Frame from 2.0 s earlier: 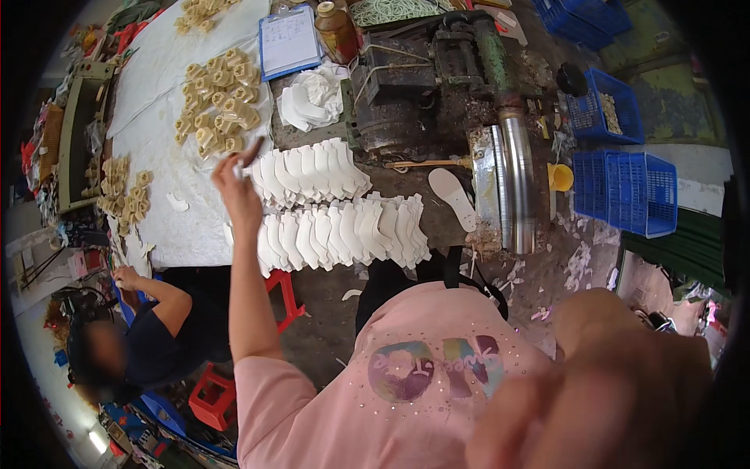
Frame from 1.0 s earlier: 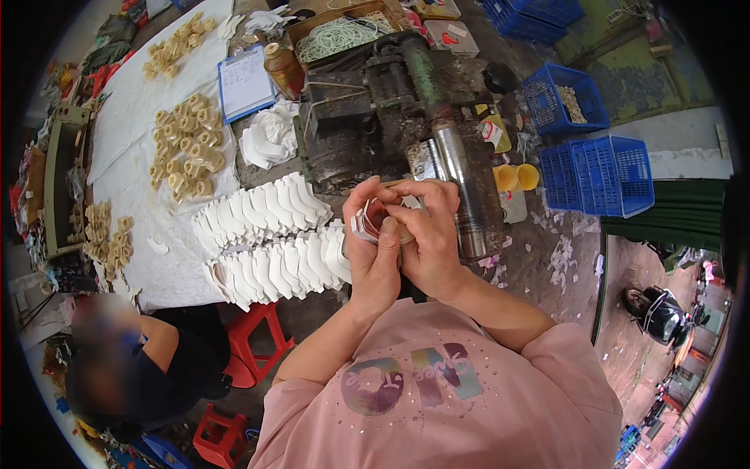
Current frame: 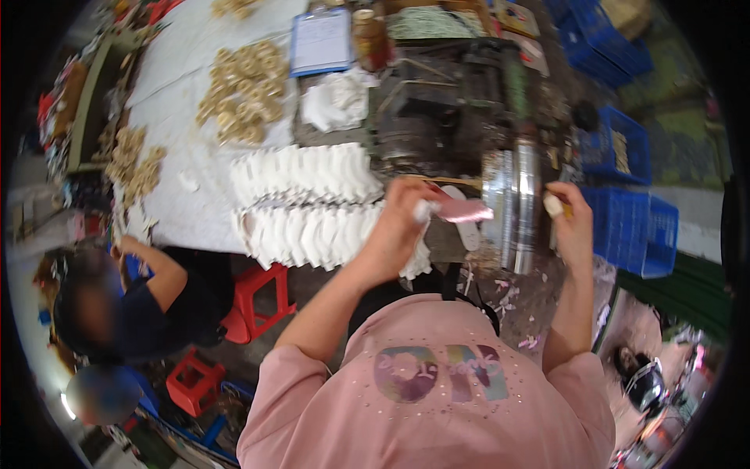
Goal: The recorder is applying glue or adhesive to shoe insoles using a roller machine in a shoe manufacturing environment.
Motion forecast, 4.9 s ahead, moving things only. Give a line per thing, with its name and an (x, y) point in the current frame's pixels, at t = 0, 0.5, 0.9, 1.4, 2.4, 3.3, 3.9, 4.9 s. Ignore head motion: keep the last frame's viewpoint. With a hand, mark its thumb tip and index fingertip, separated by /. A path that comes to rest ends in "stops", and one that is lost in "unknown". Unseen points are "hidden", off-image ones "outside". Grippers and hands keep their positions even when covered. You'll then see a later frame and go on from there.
handful of white and pink shoe pieces: (423, 210) (416, 208) (409, 206) (465, 223) hidden (418, 195) (364, 176) (429, 198)
shiny pink shoe piece with white back: hidden hidden hidden hidden hidden (554, 191) (393, 173) hidden
left hand: (414, 225)/(435, 202) (261, 207)/(270, 187) (414, 212)/(421, 177) (460, 234)/(478, 204) (249, 202)/(257, 185) (433, 205)/(437, 175) (363, 174)/(375, 170) (448, 214)/(458, 180)
right hand: (549, 200)/(548, 189) (555, 195)/(556, 186) (448, 221)/(451, 200) (564, 213)/(562, 204) (557, 191)/(558, 178) (567, 194)/(568, 190) (555, 186)/(554, 173) (440, 217)/(440, 191)

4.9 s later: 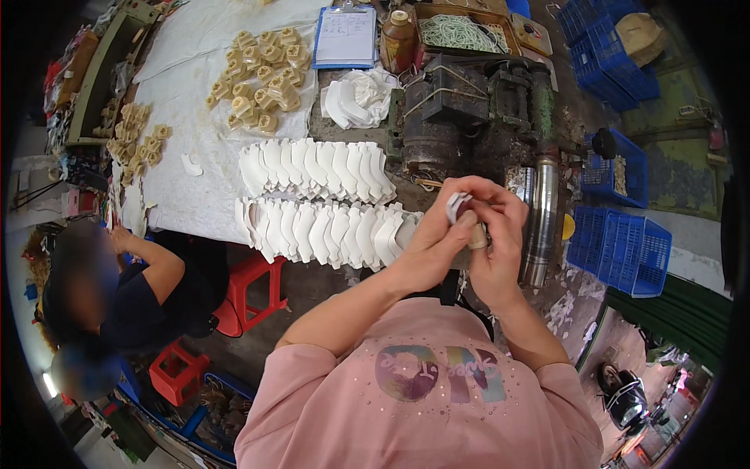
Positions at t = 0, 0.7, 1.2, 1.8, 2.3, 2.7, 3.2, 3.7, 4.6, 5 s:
handful of white and pink shoe pieces: (458, 206) (493, 206) (492, 229) (399, 231) (426, 238) (490, 232) (441, 203) (444, 222) (482, 232) (482, 212)
shiny pink shoe piece with white back: hidden (499, 208) (549, 223) hidden hidden hidden hidden hidden hidden hidden
shiny pink shoe piece with white back: hidden hidden hidden hidden hidden (496, 231) (568, 210) (484, 221) hidden hidden
shiny pink shoe piece with white back: hidden hidden hidden hidden hidden hidden hidden hidden (488, 230) (529, 231)
left hand: (479, 224)/(488, 192) (509, 215)/(513, 185) (487, 239)/(503, 209) (399, 250)/(412, 227) (441, 247)/(447, 231) (503, 235)/(511, 210) (467, 205)/(464, 188) (443, 229)/(460, 212) (503, 235)/(512, 211) (507, 215)/(497, 193)
right hand: (466, 225)/(469, 200) (500, 226)/(510, 213) (554, 220)/(557, 219) (557, 218)/(559, 209) (546, 243)/(549, 229) (498, 245)/(509, 228) (581, 209)/(582, 212) (559, 216)/(561, 207) (490, 246)/(501, 229) (546, 237)/(548, 234)

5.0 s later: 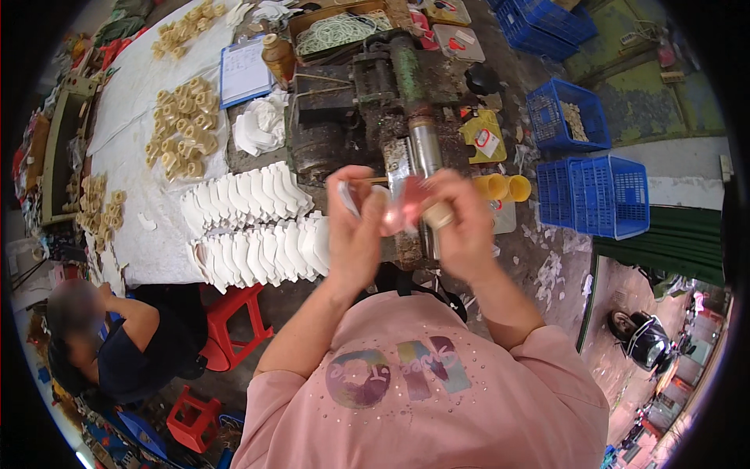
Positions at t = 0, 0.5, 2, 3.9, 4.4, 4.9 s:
handful of white and pink shoe pieces: (349, 198) (382, 201) (377, 208) (330, 212) (358, 205) (355, 207)
shiny pink shoe piece with white back: hidden hidden hidden (451, 170) (405, 211) hidden
left hand: (372, 194)/(367, 174) (394, 201)/(386, 192) (388, 202)/(389, 183) (356, 202)/(355, 189) (373, 204)/(367, 198) (286, 279)/(286, 266)
right hand: (432, 203)/(429, 200) (463, 177)/(461, 166) (384, 223)/(391, 213) (471, 182)/(466, 176) (477, 177)/(475, 169) (473, 171)/(472, 161)

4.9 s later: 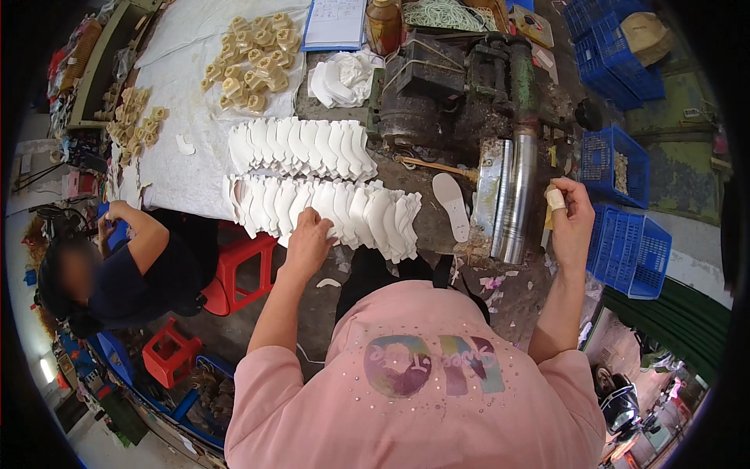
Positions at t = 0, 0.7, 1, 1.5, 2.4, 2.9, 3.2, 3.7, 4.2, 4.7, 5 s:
handful of white and pink shoe pieces: (444, 189) (452, 194) (438, 189) (405, 190) (437, 205) (412, 161) (475, 202) (411, 194) (340, 187) (455, 200) (414, 178)
shiny pink shoe piece with white back: hidden hidden (552, 195) (446, 198) hidden hidden hidden hidden hidden hidden hidden
shiny pink shoe piece with white back: hidden hidden hidden hidden hidden (574, 201) (527, 219) (318, 170) hidden hidden hidden
left hand: (327, 240)/(331, 227) (475, 185)/(479, 187) (462, 186)/(455, 177) (416, 191)/(418, 179) (457, 205)/(490, 182) (434, 148)/(431, 159) (482, 202)/(482, 186) (300, 188)/(297, 183) (361, 184)/(371, 172) (475, 194)/(483, 185) (443, 174)/(440, 173)
right hand: (551, 192)/(552, 182) (468, 221)/(475, 211) (569, 201)/(567, 194) (549, 198)/(550, 190) (453, 216)/(454, 192) (574, 208)/(570, 205) (535, 210)/(530, 203) (549, 196)/(550, 182) (496, 212)/(494, 200) (464, 220)/(475, 213) (569, 198)/(576, 196)

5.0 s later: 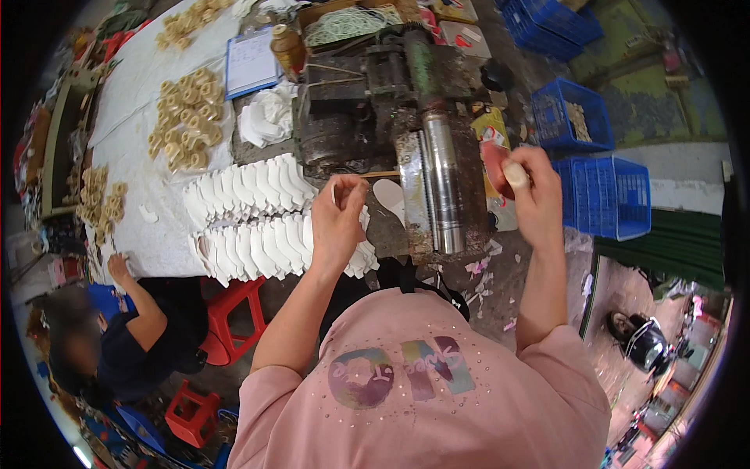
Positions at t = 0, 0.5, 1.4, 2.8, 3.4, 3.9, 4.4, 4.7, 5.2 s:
handful of white and pink shoe pieces: (339, 197) (366, 200) (341, 223) hidden hidden (370, 206) (381, 199) (364, 193) (330, 186)
shiny pink shoe piece with white back: (495, 165) (412, 206) hidden hidden hidden hidden hidden hidden hidden
left hand: (365, 184)/(363, 184) (381, 201)/(372, 194) (344, 217)/(383, 182) (233, 228)/(228, 225) (286, 217)/(307, 194) (369, 200)/(402, 168) (391, 180)/(404, 179) (375, 179)/(394, 171) (355, 174)/(350, 177)
right hand: (501, 168)/(509, 163) (492, 169)/(489, 159) (364, 229)/(361, 208) (483, 171)/(484, 157) (396, 221)/(387, 202) (380, 215)/(379, 193) (390, 221)/(393, 208) (386, 217)/(392, 205) (498, 175)/(497, 177)

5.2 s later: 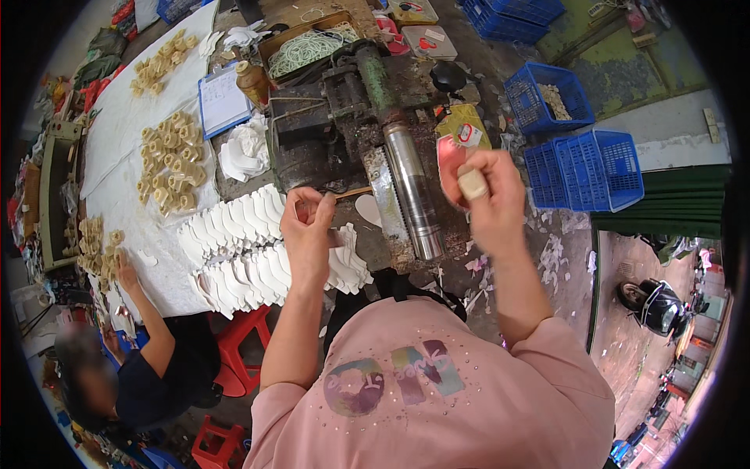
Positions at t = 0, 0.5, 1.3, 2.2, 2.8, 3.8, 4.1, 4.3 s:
handful of white and pink shoe pieces: (307, 212) (356, 213) hidden hidden hidden hidden hidden hidden
shiny pink shoe piece with white back: (451, 168) (394, 217) hidden hidden hidden hidden hidden hidden
stack of white shoe pieces: (233, 158) (233, 158) (233, 158) (233, 158) (233, 158) (234, 152) (230, 152) (211, 162)
left hand: (328, 198)/(325, 200) (367, 218)/(359, 215) (237, 259)/(247, 240) (382, 199)/(375, 190) (219, 304)/(218, 303) (252, 158)/(229, 173) (248, 157)/(224, 168) (226, 166)/(210, 175)
right hand: (462, 175)/(463, 178) (464, 169)/(459, 163) (391, 218)/(383, 198) (452, 181)/(446, 172) (469, 146)/(465, 135) (512, 203)/(510, 192) (505, 196)/(506, 186) (505, 190)/(505, 181)

